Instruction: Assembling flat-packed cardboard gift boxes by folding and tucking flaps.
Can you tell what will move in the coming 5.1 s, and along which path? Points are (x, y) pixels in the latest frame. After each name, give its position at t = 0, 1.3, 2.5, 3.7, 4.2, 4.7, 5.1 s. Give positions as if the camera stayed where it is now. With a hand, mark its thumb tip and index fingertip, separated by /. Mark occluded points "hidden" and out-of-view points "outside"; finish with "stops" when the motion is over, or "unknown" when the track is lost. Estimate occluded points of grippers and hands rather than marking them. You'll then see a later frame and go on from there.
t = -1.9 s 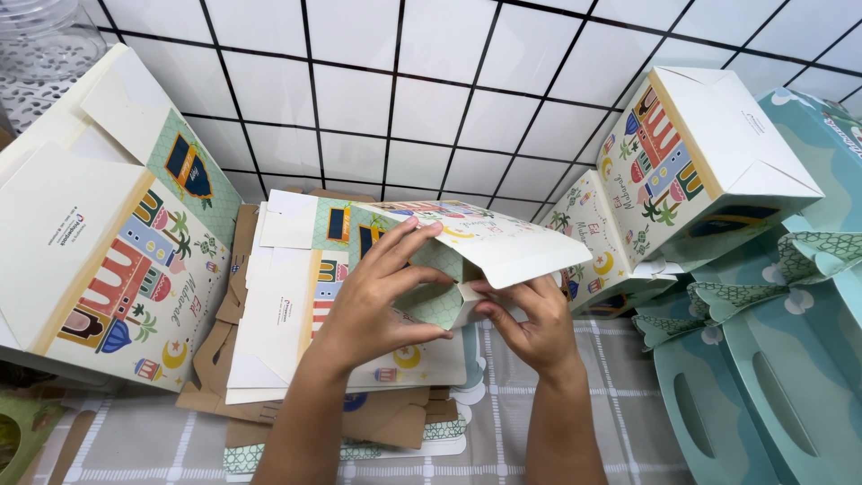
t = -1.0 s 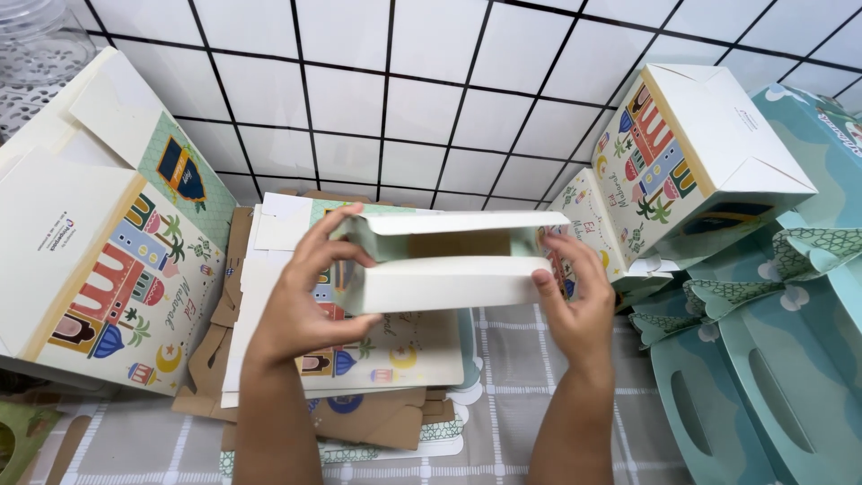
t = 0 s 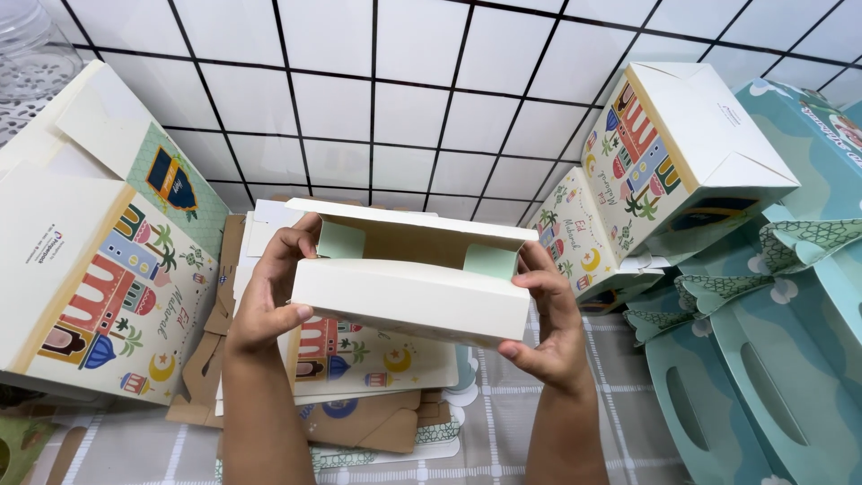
cream Eid Mubarak gift box: (414, 273) (408, 272) (395, 271) (422, 267) (417, 267) (425, 266) (435, 273)
left hand: (308, 313)/(307, 257) (322, 314)/(326, 254) (304, 310)/(309, 258) (345, 309)/(336, 258) (340, 314)/(329, 266) (361, 315)/(340, 270) (376, 325)/(355, 277)
right hand: (495, 354)/(514, 281) (470, 320)/(472, 283) (457, 332)/(490, 279) (481, 317)/(501, 281) (491, 289)/(500, 283) (493, 283)/(476, 271) (487, 279)/(478, 280)

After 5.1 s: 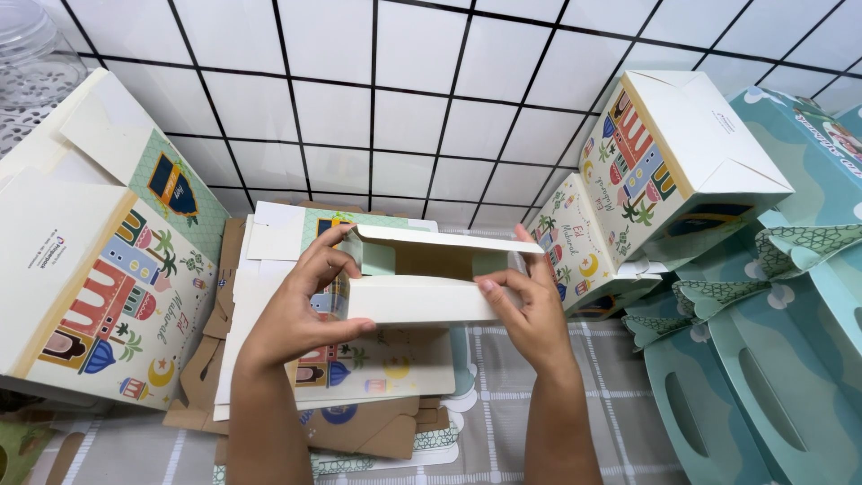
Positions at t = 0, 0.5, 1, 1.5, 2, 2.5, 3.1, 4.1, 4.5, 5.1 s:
cream Eid Mubarak gift box: (434, 276) (433, 273) (427, 274) (439, 285) (440, 287) (435, 285) (436, 282) (486, 303) (485, 302) (431, 281)
left hand: (375, 328)/(355, 281) (380, 311)/(343, 244) (376, 310)/(360, 268) (387, 345)/(359, 280) (390, 342)/(381, 279) (393, 339)/(385, 291) (394, 335)/(384, 286) (460, 358)/(443, 293) (456, 346)/(440, 296) (365, 295)/(347, 264)
right hand: (486, 282)/(477, 283) (482, 279)/(522, 276) (480, 282)/(483, 270) (491, 284)/(497, 270) (495, 290)/(493, 281) (491, 287)/(475, 290) (445, 336)/(470, 281) (470, 301)/(474, 290) (453, 338)/(466, 294) (459, 336)/(483, 269)

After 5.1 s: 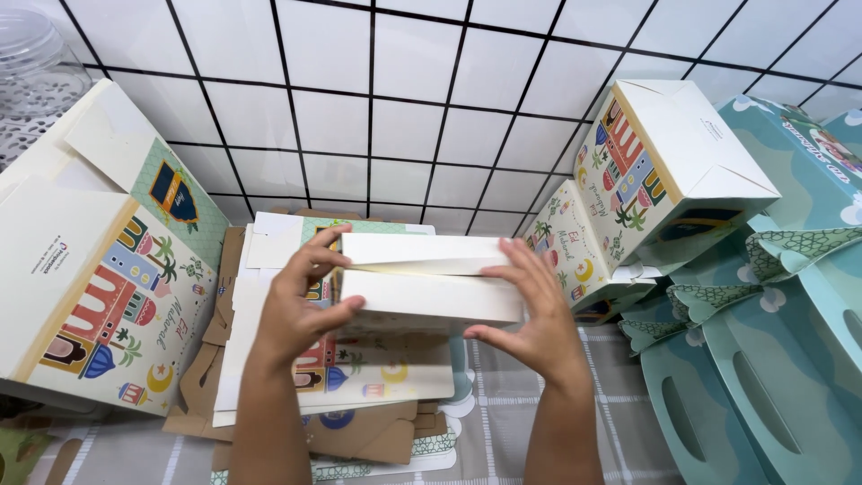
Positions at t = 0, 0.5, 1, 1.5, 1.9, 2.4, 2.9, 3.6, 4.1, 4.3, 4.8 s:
cream Eid Mubarak gift box: (428, 286) (404, 294) (405, 294) (402, 292) (402, 291) (400, 293) (422, 305) (442, 309) (525, 353) (570, 366) (586, 368)
left hand: (363, 299)/(346, 269) (317, 262)/(321, 254) (315, 257)/(322, 252) (347, 265)/(329, 252) (338, 262)/(346, 251) (331, 259)/(343, 255) (363, 273)/(376, 266) (387, 273)/(380, 222) (448, 291)/(437, 240) (424, 279)/(406, 235) (404, 294)/(385, 262)
right hand: (456, 339)/(480, 273) (471, 340)/(484, 298) (470, 331)/(483, 285) (460, 312)/(466, 266) (446, 310)/(463, 265) (448, 308)/(453, 268) (442, 324)/(448, 276) (447, 321)/(459, 274) (468, 329)/(504, 259) (516, 319)/(556, 263) (531, 316)/(551, 268)

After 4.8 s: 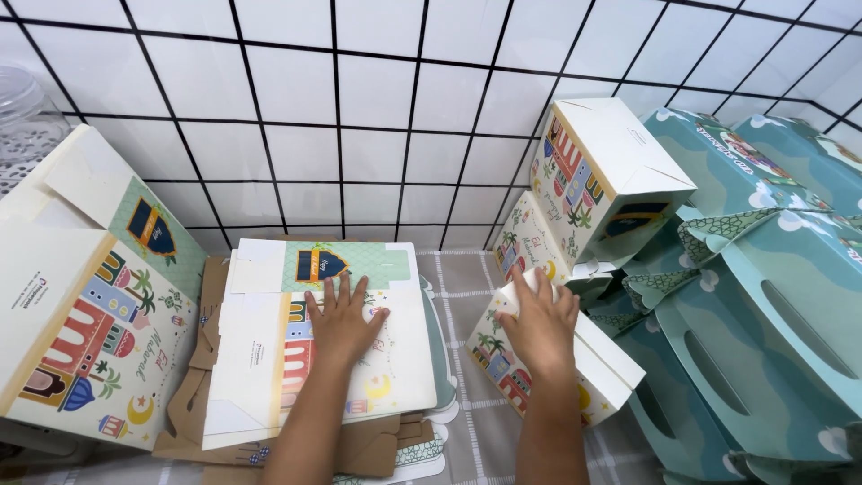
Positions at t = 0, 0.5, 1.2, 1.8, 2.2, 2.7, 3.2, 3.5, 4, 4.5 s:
cream Eid Mubarak gift box: (552, 353) (564, 369) stops
cream Eid Mubarak gift box: (605, 183) (605, 183) (605, 183) (605, 183) (608, 185) (599, 183) (569, 181) (447, 219) (417, 209) (611, 141)
left hand: (384, 309)/(363, 281) (385, 309)/(363, 283) (385, 309)/(364, 283) (384, 308)/(364, 283) (384, 309)/(364, 284) (384, 309)/(364, 283) (385, 310)/(364, 282) (384, 278)/(370, 263) (371, 242)/(406, 231) (429, 271)/(429, 248)
right hand: (503, 317)/(518, 271) (449, 276)/(457, 246) (466, 287)/(461, 262) (597, 192)/(704, 160) (595, 192)/(696, 169) (584, 196)/(705, 167) (539, 222)/(664, 162) (428, 304)/(423, 256) (415, 305)/(506, 228) (570, 198)/(682, 156)

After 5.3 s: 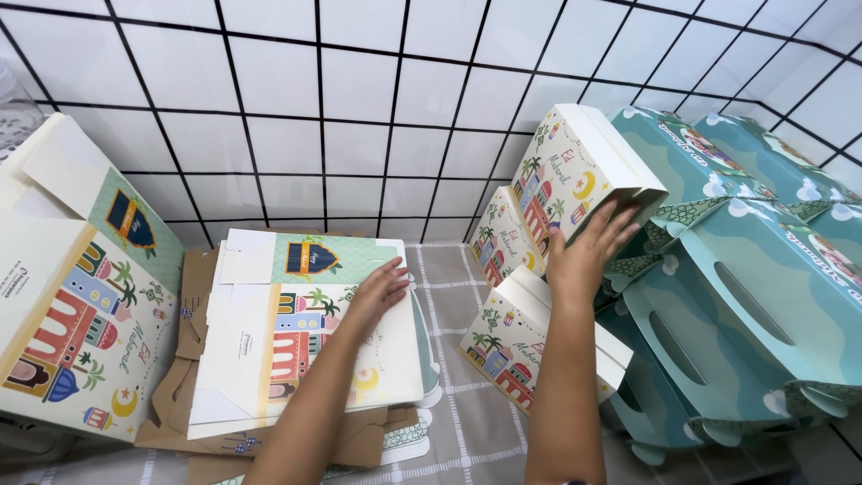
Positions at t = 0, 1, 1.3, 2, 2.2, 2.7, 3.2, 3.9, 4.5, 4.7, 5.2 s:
cream Eid Mubarak gift box: (539, 344) (542, 343) (541, 341) (541, 344) (541, 344) (541, 344) (541, 344) (544, 342) (573, 355) (585, 350) (589, 345)
cream Eid Mubarak gift box: (585, 182) (571, 185) (551, 175) (526, 189) (530, 177) (594, 179) (577, 182) stops
left hand: (398, 269)/(402, 259) (501, 297)/(499, 293) (501, 297)/(498, 293) (507, 271)/(475, 240) (511, 251)/(496, 225) (516, 265)/(539, 247) (510, 268)/(529, 251) (517, 319)/(522, 262) (535, 320)/(553, 281) (485, 280)/(528, 253) (440, 267)/(457, 237)
right hand: (555, 232)/(616, 200) (562, 231)/(611, 202) (553, 226)/(589, 211) (531, 219)/(644, 165) (536, 213)/(623, 164) (582, 205)/(688, 193) (566, 202)/(659, 198) (565, 199)/(668, 185) (476, 249)/(513, 215) (441, 264)/(459, 232) (469, 257)/(474, 236)

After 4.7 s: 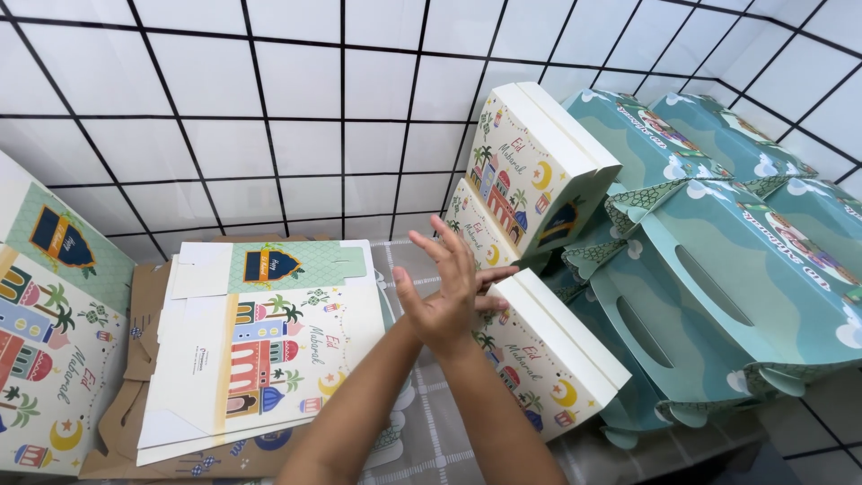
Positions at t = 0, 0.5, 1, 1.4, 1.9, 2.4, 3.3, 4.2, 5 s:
stack of flat cream and brown box blanks: (260, 356) (260, 356) (260, 356) (264, 356) (255, 358) (254, 354) (331, 321) (376, 319) (395, 291)
left hand: (445, 283)/(489, 252) (402, 270)/(417, 237) (439, 285)/(436, 267) (243, 291)/(190, 265) (199, 298)/(144, 297) (198, 296)/(146, 300) (263, 309)/(260, 307) (284, 286)/(299, 282) (367, 325)/(377, 323)
right hand: (396, 270)/(413, 235) (428, 259)/(431, 237) (435, 259)/(430, 247) (350, 329)/(373, 310) (333, 336)/(371, 312) (320, 316)/(347, 313) (417, 308)/(429, 295) (305, 454)/(259, 385) (390, 348)/(369, 323)

